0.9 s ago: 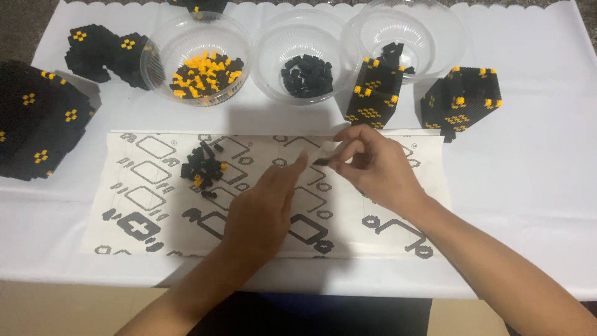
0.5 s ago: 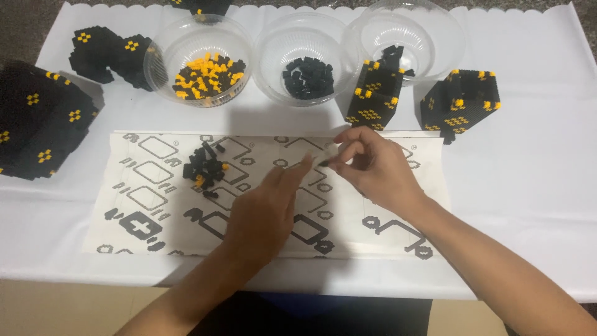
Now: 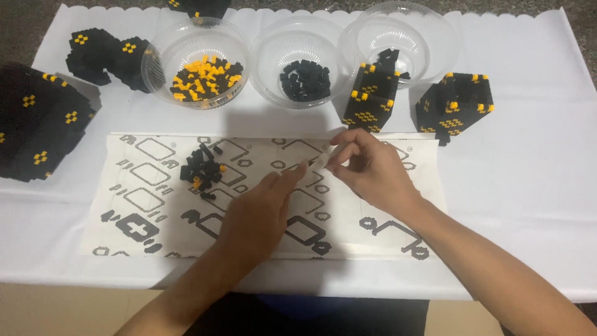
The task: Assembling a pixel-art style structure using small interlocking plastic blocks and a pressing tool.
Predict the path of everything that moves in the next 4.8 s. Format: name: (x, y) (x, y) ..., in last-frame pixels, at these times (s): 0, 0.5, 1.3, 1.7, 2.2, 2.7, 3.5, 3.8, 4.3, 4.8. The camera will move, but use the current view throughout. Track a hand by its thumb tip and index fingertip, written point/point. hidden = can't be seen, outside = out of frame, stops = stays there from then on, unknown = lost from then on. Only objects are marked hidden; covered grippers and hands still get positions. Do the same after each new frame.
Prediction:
small white mallet: (315, 165) (313, 159) (320, 130) (351, 149) (362, 120) (344, 163) (254, 122) (214, 130) (214, 137) (214, 137)
small black block strip: (316, 161) (319, 164) (314, 165) (313, 164) (310, 163) (305, 157) (314, 166) (318, 168) (323, 170) (327, 171)
left hand: (286, 188)/(303, 167) (287, 187)/(302, 162) (307, 137)/(313, 127) (333, 161)/(331, 136) (313, 165)/(316, 148) (307, 160)/(306, 156) (309, 166)/(315, 158) (300, 162)/(307, 151) (305, 171)/(313, 153) (331, 178)/(332, 160)
right hand: (335, 170)/(332, 146) (334, 172)/(330, 147) (327, 167)/(323, 147) (312, 175)/(316, 169) (344, 142)/(331, 147) (373, 190)/(366, 170) (296, 141)/(274, 115) (253, 139)/(241, 129) (236, 150)/(231, 136) (226, 168)/(216, 155)

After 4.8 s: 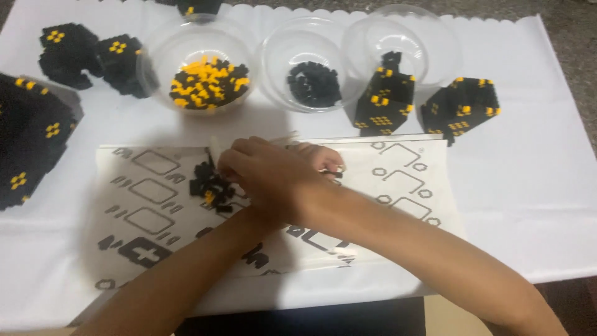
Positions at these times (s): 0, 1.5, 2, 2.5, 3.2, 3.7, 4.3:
small white mallet: (216, 148) (216, 148) (216, 148) (216, 148) (216, 148) (216, 148) (268, 130)
small black block strip: (334, 174) (319, 140) (319, 140) (319, 140) (317, 139) (267, 96) (351, 193)
small yellow block: hidden (328, 139) (328, 138) (329, 138) (329, 136) (278, 91) (360, 192)
left hand: (339, 180)/(338, 162) (321, 142)/(320, 128) (322, 142)/(320, 129) (321, 143)/(321, 131) (314, 145)/(317, 130) (266, 102)/(256, 89) (343, 192)/(352, 188)
right hand: (241, 179)/(227, 165) (335, 146)/(330, 133) (334, 146)/(329, 134) (335, 145)/(330, 134) (334, 144)/(329, 131) (318, 144)/(309, 136) (317, 146)/(306, 142)

